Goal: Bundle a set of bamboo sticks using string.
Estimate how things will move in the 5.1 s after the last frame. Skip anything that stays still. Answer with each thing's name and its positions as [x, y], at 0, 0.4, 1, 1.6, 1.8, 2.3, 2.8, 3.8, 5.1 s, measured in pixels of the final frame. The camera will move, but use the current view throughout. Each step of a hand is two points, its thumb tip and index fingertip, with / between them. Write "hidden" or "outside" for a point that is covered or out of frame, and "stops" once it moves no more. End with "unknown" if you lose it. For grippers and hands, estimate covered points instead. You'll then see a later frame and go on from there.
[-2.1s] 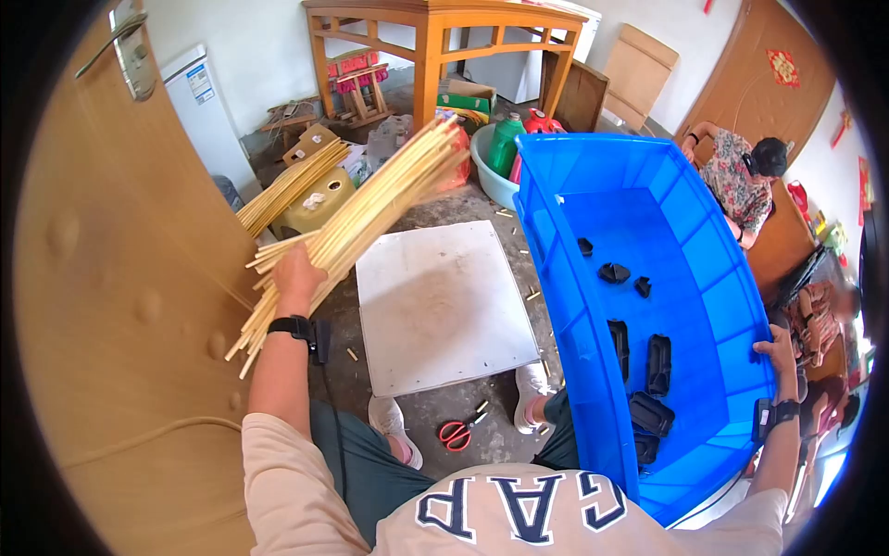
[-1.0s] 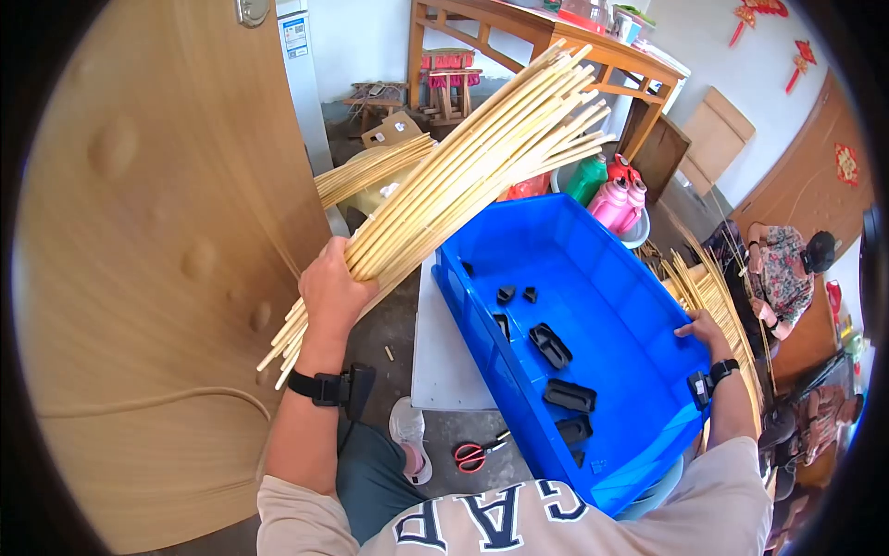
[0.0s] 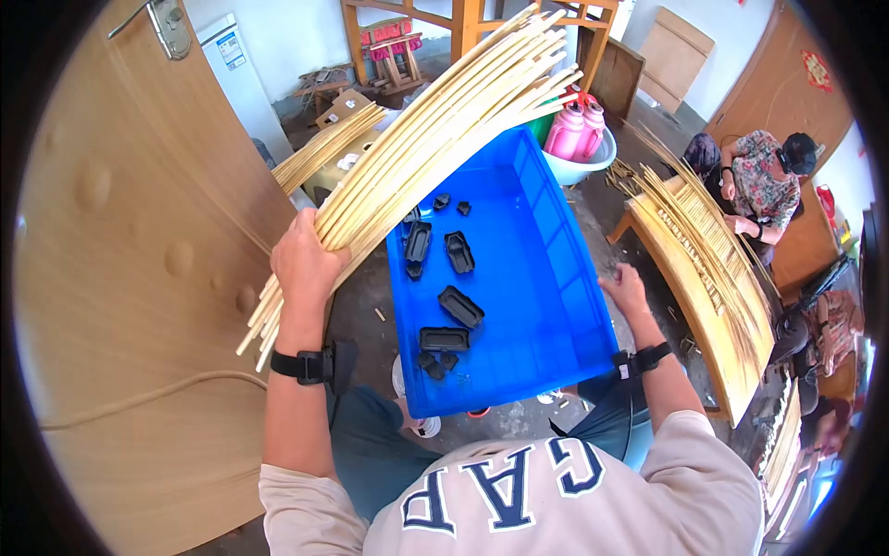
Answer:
bundle of bamboo sticks: [403, 167] [427, 177] [398, 147] [354, 126] [341, 132] [329, 145] [355, 147] [380, 152] [375, 150]
thin white string: hidden hidden hidden [374, 107] [360, 112] [356, 122] [381, 144] [399, 154] hidden
black oblong plastic tray: [417, 245] [417, 245] [417, 245] [417, 245] [417, 191] [420, 186] [420, 186] hidden hidden
black oblong plastic tray: [461, 307] [461, 307] [471, 287] [515, 225] [515, 225] [515, 225] [509, 210] [501, 188] hidden
black oblong plastic tray: [444, 339] [444, 339] [432, 290] [458, 167] [458, 167] [458, 167] [458, 167] hidden hidden
black oblong plastic tray: hidden hidden hidden [417, 208] [429, 190] [442, 160] stops
left hand: [336, 243]/[318, 220] [351, 241]/[335, 217] [348, 232]/[329, 207] [326, 233]/[299, 212] [318, 238]/[291, 219] [310, 246]/[285, 225] [312, 252]/[289, 228] [321, 252]/[303, 229] [316, 254]/[295, 233]
right hand: [595, 286]/[613, 271] [502, 356]/[496, 342] [460, 345]/[445, 352] [423, 293]/[406, 275] [431, 255]/[418, 246] [419, 243]/[410, 237] [475, 221]/[486, 193] [485, 201]/[496, 195] [480, 216]/[482, 197]

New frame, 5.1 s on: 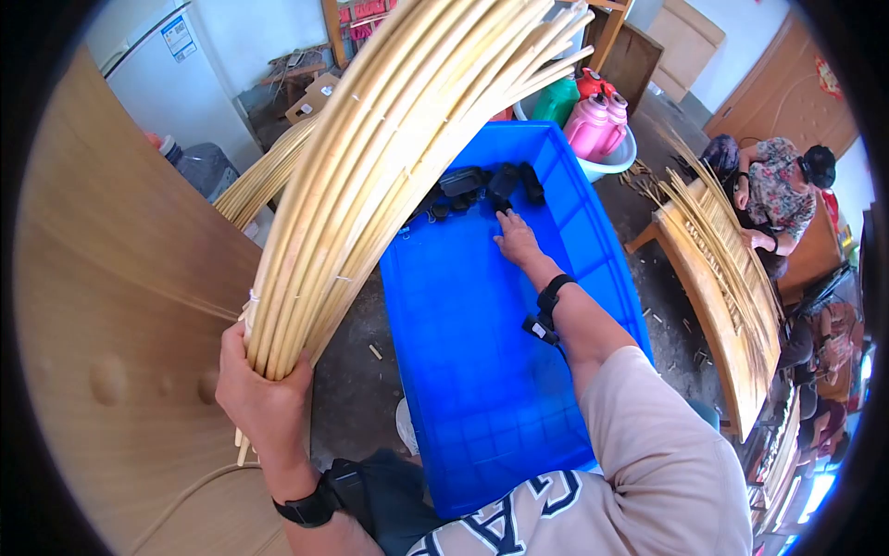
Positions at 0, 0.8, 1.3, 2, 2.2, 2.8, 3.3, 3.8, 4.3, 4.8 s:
bundle of bamboo sticks: [364, 167] [513, 334] [516, 333] [510, 362] [508, 370] stops
large blue plastic bin: [500, 306] [532, 337] [533, 316] [540, 351] [540, 351] [540, 351] [518, 320] [500, 297] stops
left hand: [288, 353]/[250, 325] [452, 371]/[453, 361] [446, 389]/[447, 377] [451, 442]/[455, 408] [456, 450]/[450, 418] [482, 495]/[486, 482] [483, 491]/[481, 480] [346, 506]/[334, 497] stops
right hand: [495, 233]/[497, 208] [605, 494]/[598, 464] [557, 463]/[550, 454] [601, 384]/[600, 362] [602, 383]/[601, 369] [577, 470]/[569, 458] [592, 463]/[587, 455] [551, 479]/[550, 464] [485, 459]/[484, 453] [477, 448]/[475, 443]

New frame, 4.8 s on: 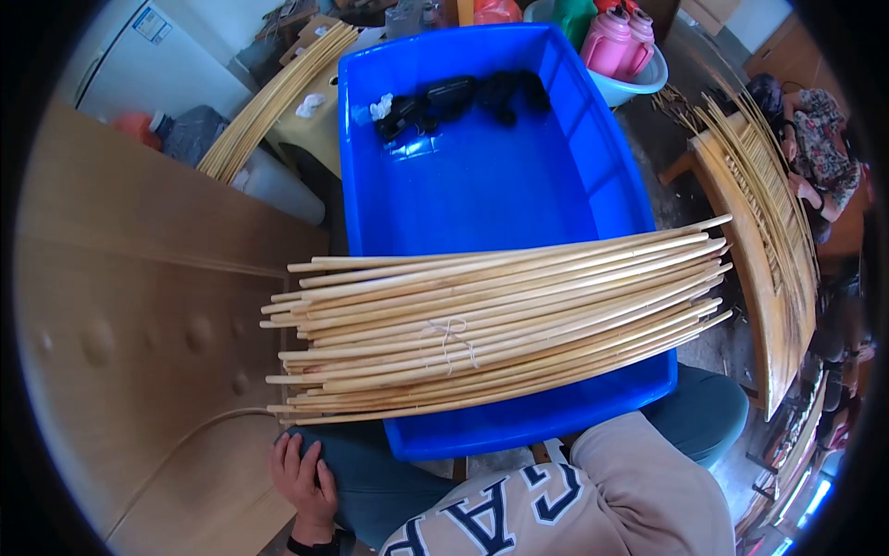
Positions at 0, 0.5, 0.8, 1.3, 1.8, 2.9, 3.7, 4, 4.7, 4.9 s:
bundle of bamboo sticks: [500, 328] [500, 328] [500, 328] [500, 328] [500, 328] [500, 328] [500, 328] [500, 328] [503, 394] [508, 417]
red-handled scissors: hidden hidden hidden [579, 527] [757, 420] [518, 222] hidden hidden hidden hidden
thin white string: [450, 342] [450, 342] [450, 342] [450, 342] [450, 342] [450, 342] [450, 336] [450, 330] [535, 460] [524, 410]
left hand: [320, 461]/[316, 446] [321, 466]/[316, 450] [319, 466]/[312, 453] [318, 469]/[310, 457] [324, 463]/[317, 451] [322, 462]/[316, 448] [317, 469]/[299, 457] [376, 491]/[359, 470] [416, 437]/[405, 425] [423, 436]/[414, 426]
right hand: [483, 398]/[481, 393] [485, 416]/[480, 412] [518, 451]/[514, 447] [583, 501]/[578, 481] [792, 317]/[771, 283] [525, 225]/[519, 215] [447, 317]/[459, 304] [460, 309]/[455, 293] [586, 458]/[586, 445] [580, 437]/[580, 427]

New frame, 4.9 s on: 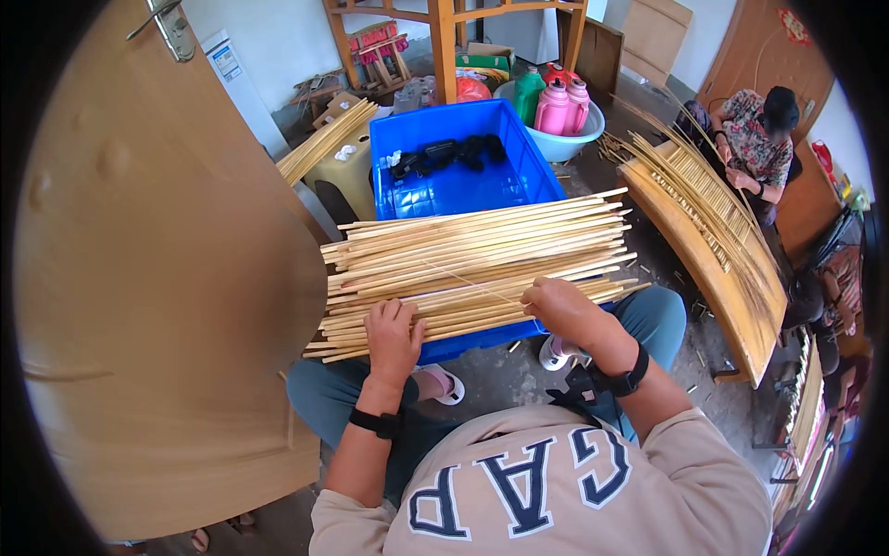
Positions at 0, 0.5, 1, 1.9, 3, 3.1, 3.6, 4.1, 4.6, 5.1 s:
bundle of bamboo sticks: [472, 271] [473, 268] [473, 268] [479, 267] [492, 271] [493, 266] [484, 242] [478, 249] [470, 255] [470, 240]
thin white string: [486, 289] [477, 268] [482, 236] [482, 294] [475, 287] [475, 284] [471, 252] [464, 222] stops
left hand: [419, 319]/[414, 305] [407, 290]/[402, 281] [392, 268]/[408, 272] [398, 270]/[408, 269] [426, 230]/[416, 232] [422, 228]/[411, 226] [404, 177]/[396, 175] [405, 185]/[395, 167] [440, 358]/[450, 316] [432, 306]/[436, 286]
right hand: [530, 310]/[529, 304] [532, 250]/[536, 248] [540, 196]/[539, 192] [542, 340]/[542, 337] [515, 302]/[514, 300] [516, 304]/[515, 300] [514, 291]/[513, 289] [499, 220]/[497, 220] [510, 208]/[508, 208] [508, 202]/[507, 205]

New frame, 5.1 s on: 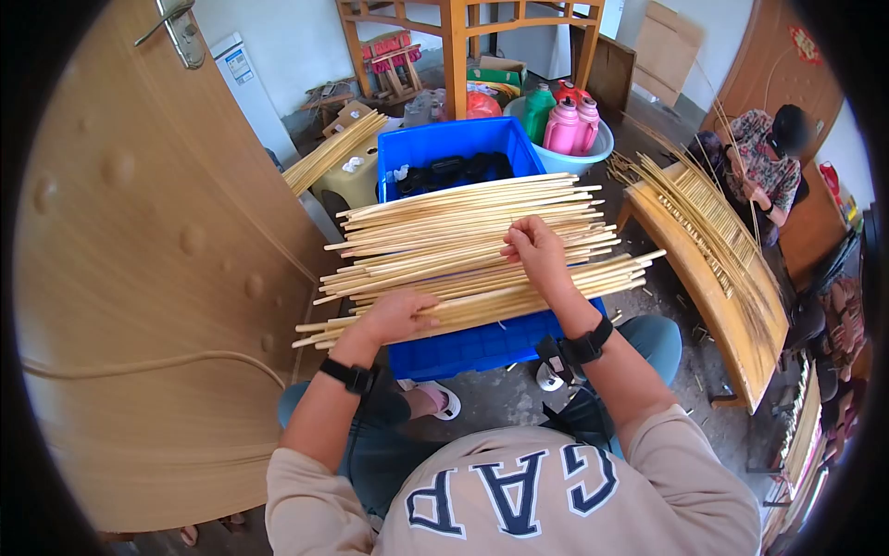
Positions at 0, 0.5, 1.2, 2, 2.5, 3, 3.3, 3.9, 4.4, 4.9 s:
left hand: [431, 326]/[435, 306] [326, 377]/[301, 344] [377, 470]/[365, 465] [370, 450]/[360, 439] [379, 426]/[377, 419] [383, 430]/[376, 416] [398, 368]/[380, 357] [432, 370]/[416, 369] [419, 398]/[407, 388] [441, 344]/[436, 303]
right hand: [511, 227]/[510, 230] [558, 273]/[551, 244] [629, 434]/[638, 413] [630, 426]/[657, 404] [647, 434]/[653, 449] [639, 429]/[655, 436] [578, 343]/[574, 357] [590, 318]/[586, 322] [540, 292]/[542, 291] [519, 262]/[522, 260]

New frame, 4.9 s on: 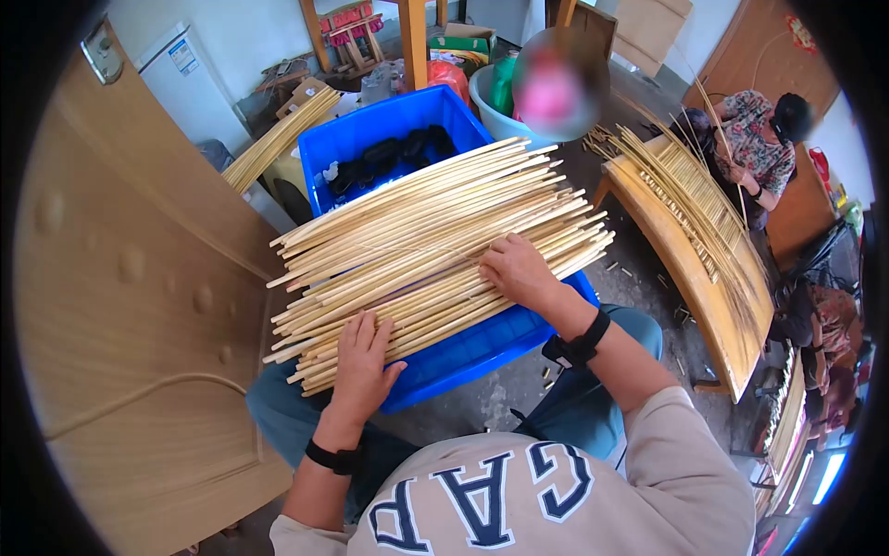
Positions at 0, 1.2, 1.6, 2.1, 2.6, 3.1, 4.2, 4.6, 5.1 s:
bundle of bamboo sticks: [442, 257] [433, 264] [433, 264] [433, 264] [433, 264] [433, 264] [433, 264] [432, 268] [427, 281]
thin white string: hidden [379, 295] [361, 302] [381, 300] [385, 303] [373, 296] [383, 298] [375, 291] [398, 293]
left hand: [397, 361]/[388, 319] [417, 338]/[418, 293] [393, 336]/[396, 329] [410, 357]/[413, 332] [419, 359]/[424, 352] [398, 314]/[401, 312] [389, 342]/[384, 342] [380, 345]/[356, 297] [346, 345]/[339, 305]
right hand: [482, 264]/[486, 261] [422, 324]/[423, 313] [428, 319]/[432, 327] [421, 299]/[409, 305] [415, 314]/[398, 322] [427, 317]/[418, 297] [432, 277]/[428, 286] [417, 287]/[417, 284] [426, 260]/[425, 259]

